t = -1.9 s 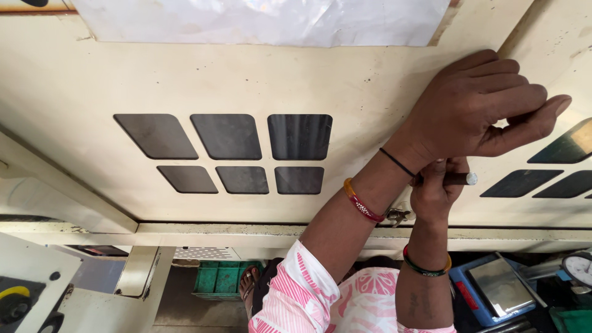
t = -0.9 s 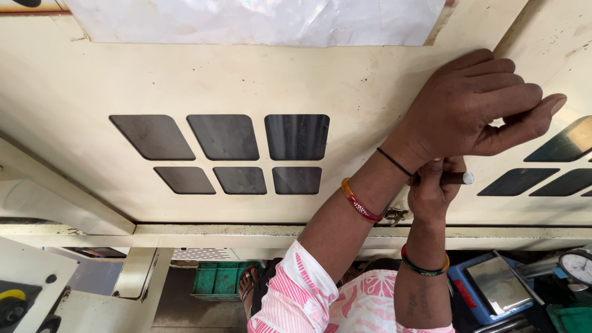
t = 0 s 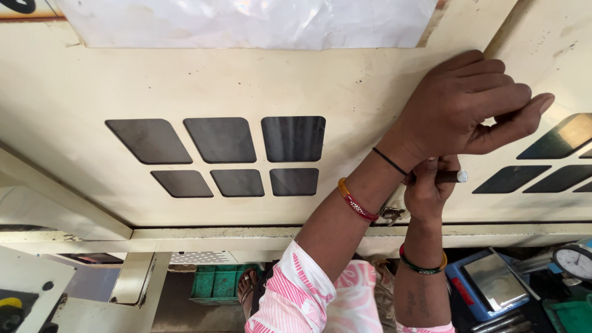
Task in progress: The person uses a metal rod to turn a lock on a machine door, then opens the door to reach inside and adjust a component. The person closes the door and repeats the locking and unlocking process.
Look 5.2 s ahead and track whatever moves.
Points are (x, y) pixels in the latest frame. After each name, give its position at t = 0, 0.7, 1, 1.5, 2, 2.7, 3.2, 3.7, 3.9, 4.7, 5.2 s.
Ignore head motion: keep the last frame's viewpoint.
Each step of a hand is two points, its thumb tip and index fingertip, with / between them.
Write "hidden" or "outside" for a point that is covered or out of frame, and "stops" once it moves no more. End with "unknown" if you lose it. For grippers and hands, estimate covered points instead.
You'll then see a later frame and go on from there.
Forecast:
left hand: (546, 105)/(511, 117) (546, 106)/(518, 115) (549, 109)/(518, 118) (549, 109)/(516, 119) (550, 108)/(519, 118) (548, 105)/(512, 119) (546, 106)/(515, 118) (550, 107)/(515, 119) (550, 105)/(513, 119) (552, 231)/(516, 225) outside
right hand: (433, 157)/(423, 151) (436, 154)/(430, 146) (436, 157)/(427, 150) (435, 157)/(424, 152) (435, 158)/(425, 152) (434, 158)/(425, 152) (434, 157)/(426, 149) (435, 158)/(425, 154) (435, 159)/(425, 153) (429, 151)/(426, 150) (439, 147)/(428, 145)

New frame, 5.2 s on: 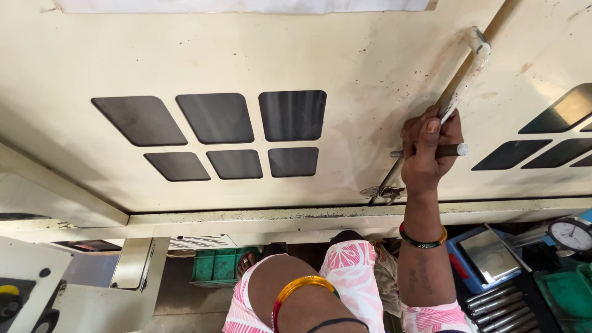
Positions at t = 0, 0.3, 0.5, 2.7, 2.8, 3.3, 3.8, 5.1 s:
right hand: (436, 121)/(424, 119) (435, 122)/(425, 120) (433, 124)/(423, 121) (434, 120)/(423, 123) (433, 123)/(424, 121) (435, 133)/(432, 127) (431, 134)/(425, 128) (426, 135)/(424, 125)

